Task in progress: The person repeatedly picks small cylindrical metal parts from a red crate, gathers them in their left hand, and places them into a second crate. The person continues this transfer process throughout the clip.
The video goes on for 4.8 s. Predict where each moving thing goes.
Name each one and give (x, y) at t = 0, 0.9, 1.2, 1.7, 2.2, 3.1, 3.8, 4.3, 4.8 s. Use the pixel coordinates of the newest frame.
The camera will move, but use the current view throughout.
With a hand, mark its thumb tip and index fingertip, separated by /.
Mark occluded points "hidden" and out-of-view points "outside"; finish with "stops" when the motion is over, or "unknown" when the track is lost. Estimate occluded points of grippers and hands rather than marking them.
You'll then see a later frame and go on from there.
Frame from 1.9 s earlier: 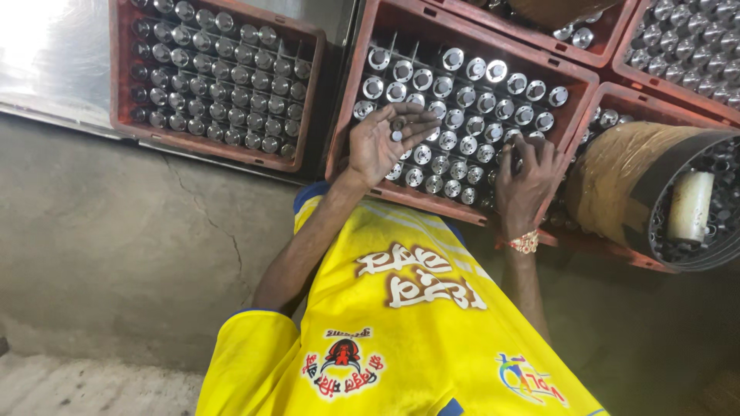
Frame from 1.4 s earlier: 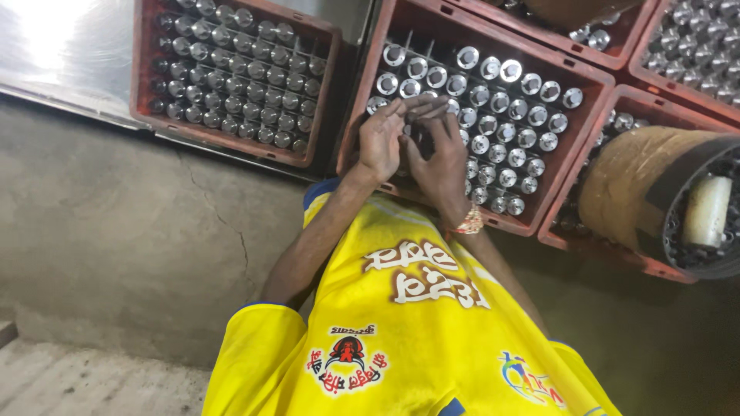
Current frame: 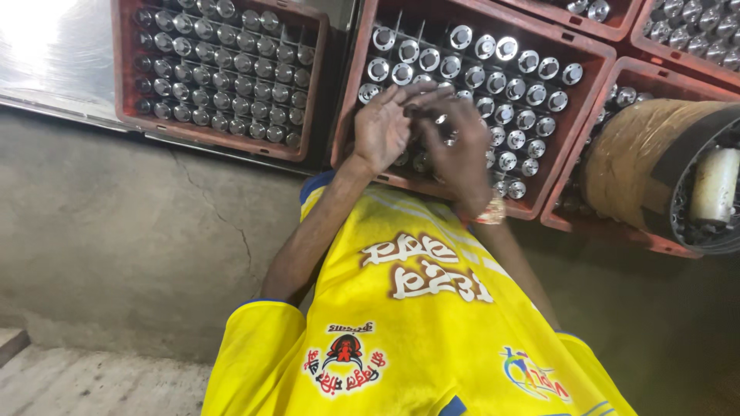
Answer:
left hand: (392, 87)/(432, 87) (395, 93)/(427, 93) (393, 90)/(427, 93) (397, 91)/(441, 96) (405, 97)/(443, 104) (396, 89)/(432, 92) (395, 73)/(431, 78) (398, 73)/(432, 74) (407, 68)/(434, 64)
right hand: (426, 127)/(433, 112) (538, 153)/(553, 155) (525, 167)/(535, 162) (418, 123)/(424, 115) (512, 145)/(527, 142) unknown

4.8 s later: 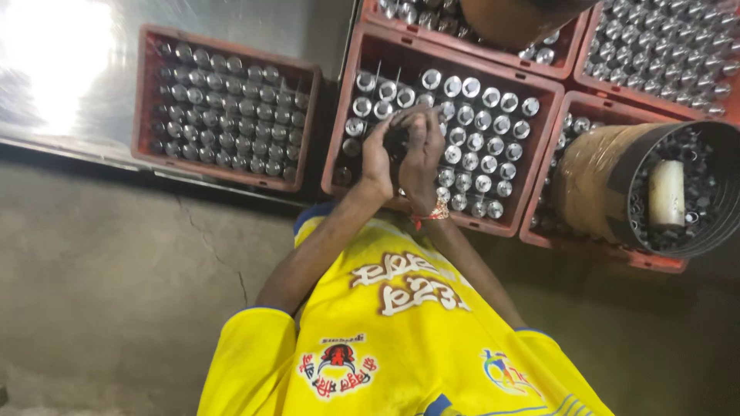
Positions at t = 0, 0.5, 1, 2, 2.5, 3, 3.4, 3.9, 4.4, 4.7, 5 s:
handful of small dark cylindrical caps: (397, 140) (384, 146) (401, 149) (383, 148) (388, 155) (385, 155) (383, 155) (383, 154) (382, 151) (378, 150) (376, 147)
left hand: (388, 108)/(411, 104) (379, 121)/(409, 114) (387, 128)/(411, 128) (372, 130)/(399, 125) (381, 128)/(412, 125) (378, 129)/(408, 125) (375, 129)/(405, 127) (375, 129)/(405, 125) (373, 125)/(402, 122) (369, 124)/(397, 121) (367, 120)/(393, 116)
right hand: (422, 116)/(405, 120) (387, 147)/(384, 130) (463, 144)/(472, 135) (405, 157)/(410, 146) (428, 152)/(433, 145) (468, 169)/(471, 157) (452, 176)/(454, 162) (402, 163)/(406, 149) (439, 156)/(448, 150) (431, 167)/(439, 159) (436, 169)/(438, 160)

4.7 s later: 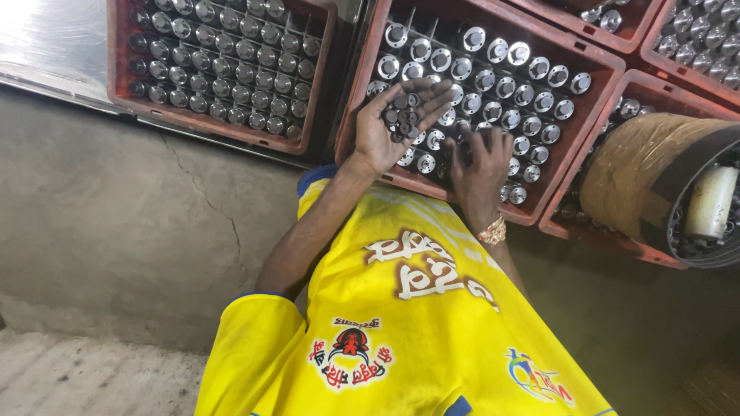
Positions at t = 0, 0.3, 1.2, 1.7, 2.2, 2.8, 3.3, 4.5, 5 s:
handful of small dark cylindrical caps: (401, 117) (400, 114) (403, 120) (409, 120) (406, 116) (402, 113) (399, 108) (378, 110) (377, 114)
left hand: (394, 85)/(428, 84) (393, 80)/(424, 78) (398, 86)/(435, 83) (406, 86)/(447, 83) (403, 82)/(440, 78) (395, 82)/(431, 76) (388, 83)/(422, 76) (361, 83)/(393, 69) (364, 86)/(397, 76)
right hand: (456, 139)/(467, 131) (462, 142)/(466, 132) (431, 121)/(442, 116) (437, 119)/(448, 107) (472, 121)/(487, 116) (442, 142)/(449, 123) (397, 141)/(406, 126) (425, 144)/(433, 122) (433, 124)/(439, 114)

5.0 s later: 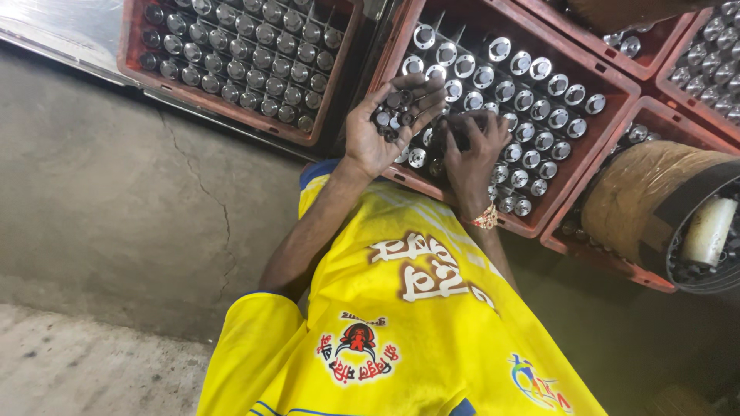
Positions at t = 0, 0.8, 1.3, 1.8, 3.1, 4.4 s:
handful of small dark cylindrical caps: (394, 114) (377, 109) (376, 124) (381, 118) (344, 124) (341, 102)
left hand: (385, 85)/(419, 78) (363, 80)/(399, 71) (369, 95)/(405, 85) (374, 88)/(413, 77) (330, 95)/(359, 84) (329, 71)/(363, 56)
right hand: (446, 130)/(453, 121) (444, 125)/(453, 110) (396, 132)/(402, 122) (402, 129)/(404, 114) (425, 112)/(423, 105) (411, 91)/(412, 78)

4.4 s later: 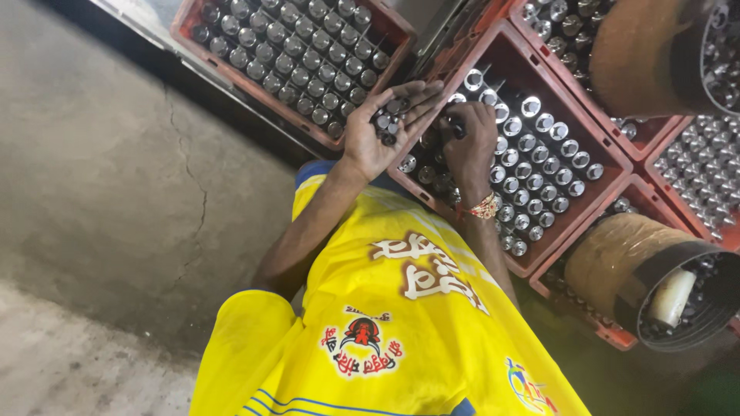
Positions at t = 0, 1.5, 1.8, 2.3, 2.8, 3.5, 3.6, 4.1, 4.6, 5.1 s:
left hand: (385, 91)/(420, 86) (378, 99)/(387, 110) (384, 93)/(391, 105) (386, 92)/(395, 102) (385, 94)/(393, 104) (380, 94)/(389, 105) (381, 94)/(391, 105) (384, 90)/(393, 101) (381, 98)/(399, 99) (387, 102)/(407, 107)
right hand: (445, 126)/(450, 115) (429, 132)/(445, 124) (430, 136)/(445, 120) (434, 131)/(446, 119) (435, 130)/(448, 118) (442, 134)/(451, 127) (442, 133)/(450, 125) (429, 164)/(435, 140) (429, 140)/(432, 134) (402, 153)/(410, 145)

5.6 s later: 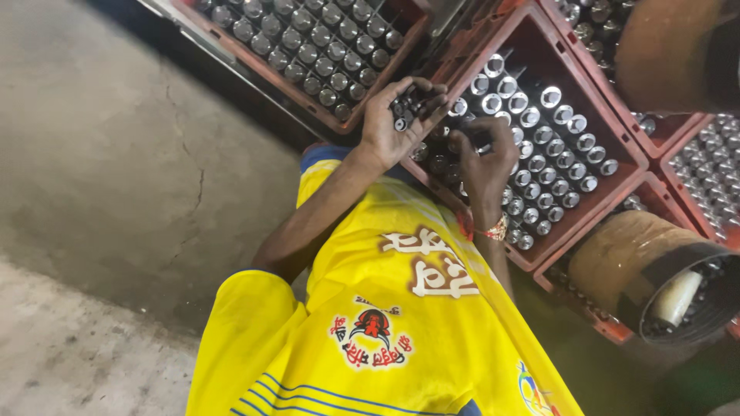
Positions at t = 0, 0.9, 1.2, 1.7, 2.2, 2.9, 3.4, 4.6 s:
handful of small dark cylindrical caps: (408, 109) (409, 119) (408, 121) (409, 120) (415, 132) (425, 134) (422, 136) (423, 154)
left hand: (405, 79)/(423, 86) (411, 90)/(449, 86) (411, 93)/(445, 94) (413, 94)/(441, 97) (425, 106)/(459, 107) (435, 110)/(467, 118) (431, 112)/(462, 120) (435, 131)/(454, 137)
right hand: (452, 135)/(465, 128) (429, 135)/(436, 121) (464, 145)/(475, 143) (454, 167)/(460, 148) (455, 138)/(463, 124) (489, 166)/(498, 160) (473, 174)/(476, 165) (465, 151)/(472, 146)

